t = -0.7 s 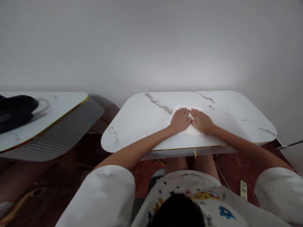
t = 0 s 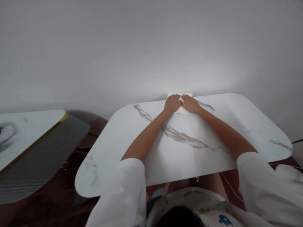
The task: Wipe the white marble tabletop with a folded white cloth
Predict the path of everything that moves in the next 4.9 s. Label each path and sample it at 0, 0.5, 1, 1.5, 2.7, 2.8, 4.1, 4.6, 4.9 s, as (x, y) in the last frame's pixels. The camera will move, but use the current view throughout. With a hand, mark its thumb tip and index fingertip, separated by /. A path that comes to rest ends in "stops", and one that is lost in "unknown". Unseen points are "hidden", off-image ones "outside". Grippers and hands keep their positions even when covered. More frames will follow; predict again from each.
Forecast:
folded white cloth: (181, 103) (186, 126) (199, 151) (197, 118) (207, 148) (212, 148) (216, 127) (239, 140) (227, 117)
left hand: (179, 101)/(181, 97) (184, 124)/(186, 116) (199, 150)/(196, 137) (195, 116)/(195, 110) (205, 148)/(207, 134) (210, 147)/(210, 133) (217, 123)/(215, 118) (243, 137)/(238, 127) (232, 114)/(228, 109)
right hand: (183, 102)/(181, 97) (188, 127)/(187, 117) (203, 152)/(197, 137) (201, 117)/(195, 110) (216, 148)/(207, 135) (221, 146)/(211, 134) (219, 123)/(214, 115) (245, 136)/(236, 126) (233, 113)/(226, 107)

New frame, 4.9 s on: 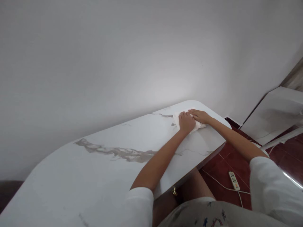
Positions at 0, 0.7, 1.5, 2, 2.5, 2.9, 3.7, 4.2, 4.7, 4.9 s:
folded white cloth: (189, 120) (191, 111) (219, 118) (188, 106) (126, 127) (51, 170) (84, 209) (77, 153) (104, 148) (90, 176)
left hand: (192, 117)/(188, 114) (191, 109)/(190, 107) (220, 115)/(217, 113) (189, 104)/(188, 102) (122, 127)/(125, 123) (45, 168)/(53, 159) (68, 210)/(80, 189) (69, 152)/(78, 145) (96, 146)/(103, 137) (79, 177)/(88, 162)
right hand: (193, 116)/(187, 113) (194, 108)/(189, 105) (221, 114)/(215, 111) (191, 103)/(187, 102) (125, 124)/(126, 123) (47, 164)/(51, 158) (84, 199)/(81, 187) (78, 147)/(79, 146) (102, 145)/(106, 138) (83, 176)/(87, 162)

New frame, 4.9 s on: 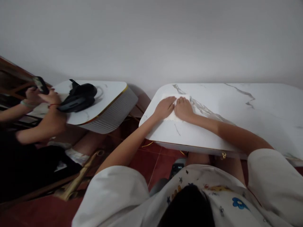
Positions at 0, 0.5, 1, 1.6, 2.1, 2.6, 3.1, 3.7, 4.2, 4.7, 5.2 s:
folded white cloth: (176, 108) (183, 127) (185, 94) (201, 91) (191, 123) (210, 114) (204, 90) (210, 105) (210, 133) (218, 103) (219, 89)
left hand: (172, 104)/(176, 99) (182, 122)/(184, 114) (184, 91)/(186, 91) (199, 88)/(202, 85) (189, 118)/(191, 111) (209, 109)/(209, 105) (204, 86)/(205, 87) (209, 102)/(212, 97) (210, 130)/(210, 120) (219, 99)/(218, 97) (220, 86)/(220, 85)
right hand: (175, 105)/(176, 99) (186, 123)/(185, 115) (188, 91)/(185, 89) (203, 89)/(203, 87) (192, 120)/(193, 112) (213, 111)/(210, 105) (208, 87)/(205, 85) (212, 103)/(215, 99) (214, 131)/(210, 120) (222, 101)/(218, 96) (224, 86)/(222, 84)

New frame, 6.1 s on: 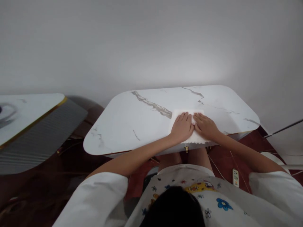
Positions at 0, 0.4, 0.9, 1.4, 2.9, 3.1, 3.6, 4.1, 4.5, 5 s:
folded white cloth: (191, 126) (192, 107) (186, 92) (194, 108) (203, 96) (206, 105) (222, 127) (214, 104) (205, 90) (224, 107)
left hand: (191, 124)/(191, 116) (193, 104)/(193, 102) (187, 89)/(187, 88) (194, 107)/(195, 102) (205, 93)/(205, 92) (209, 103)/(208, 99) (225, 125)/(224, 116) (213, 99)/(211, 92) (203, 86)/(203, 86) (220, 101)/(221, 99)
right hand: (195, 124)/(192, 116) (196, 104)/(194, 100) (190, 89)/(187, 86) (197, 107)/(195, 101) (207, 93)/(206, 90) (211, 103)/(209, 98) (229, 125)/(223, 116) (218, 101)/(215, 95) (209, 86)/(208, 84) (229, 103)/(227, 98)

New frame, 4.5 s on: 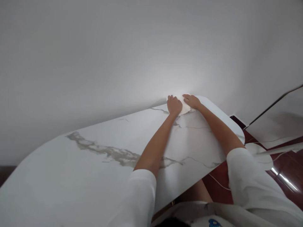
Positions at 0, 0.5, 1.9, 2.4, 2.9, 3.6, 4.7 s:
folded white cloth: (182, 103) (206, 121) (166, 109) (77, 137) outside (64, 182) (83, 177)
left hand: (178, 100)/(178, 99) (201, 117)/(201, 113) (160, 106)/(161, 105) (69, 132)/(76, 128) outside (48, 181)/(56, 167) (73, 175)/(84, 158)
right hand: (185, 99)/(183, 96) (210, 116)/(206, 109) (168, 104)/(167, 103) (77, 132)/(85, 126) outside/(20, 200) (60, 179)/(68, 164) (80, 181)/(93, 164)

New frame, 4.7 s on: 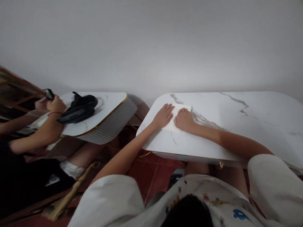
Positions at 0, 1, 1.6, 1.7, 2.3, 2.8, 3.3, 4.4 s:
folded white cloth: (175, 117) (192, 106) (208, 100) (209, 103) (214, 139) (226, 116) (231, 97) (272, 140)
left hand: (173, 114)/(176, 108) (189, 103)/(190, 100) (204, 96)/(205, 93) (205, 99)/(206, 95) (211, 136)/(208, 125) (223, 110)/(222, 107) (228, 93)/(226, 90) (275, 136)/(262, 120)
right hand: (176, 117)/(180, 113) (196, 103)/(195, 102) (212, 97)/(211, 95) (213, 101)/(212, 99) (220, 138)/(217, 128) (233, 112)/(228, 106) (235, 94)/(232, 91) (285, 137)/(273, 125)

